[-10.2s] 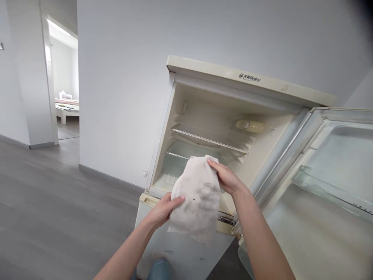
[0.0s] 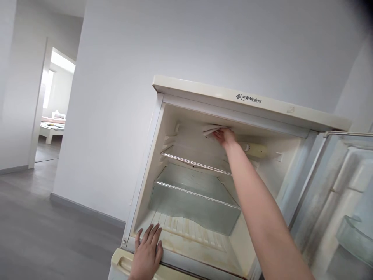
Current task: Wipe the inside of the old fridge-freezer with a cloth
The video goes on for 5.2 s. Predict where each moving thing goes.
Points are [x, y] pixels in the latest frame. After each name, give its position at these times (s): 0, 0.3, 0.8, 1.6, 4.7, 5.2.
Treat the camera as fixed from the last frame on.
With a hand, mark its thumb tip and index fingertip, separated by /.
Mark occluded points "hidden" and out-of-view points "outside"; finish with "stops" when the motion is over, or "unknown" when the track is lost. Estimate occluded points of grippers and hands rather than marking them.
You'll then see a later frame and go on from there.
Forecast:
white cleaning cloth: [215, 131] [188, 118] [253, 138] [172, 112] hidden hidden
right hand: [219, 130]/[221, 126] [196, 120]/[196, 116] [261, 138]/[262, 135] [181, 108]/[183, 105] unknown

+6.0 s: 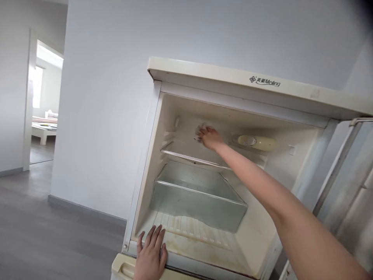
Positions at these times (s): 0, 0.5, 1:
white cleaning cloth: [202, 131] [235, 149] [235, 152]
right hand: [201, 139]/[197, 139] [232, 154]/[229, 154] [232, 155]/[231, 156]

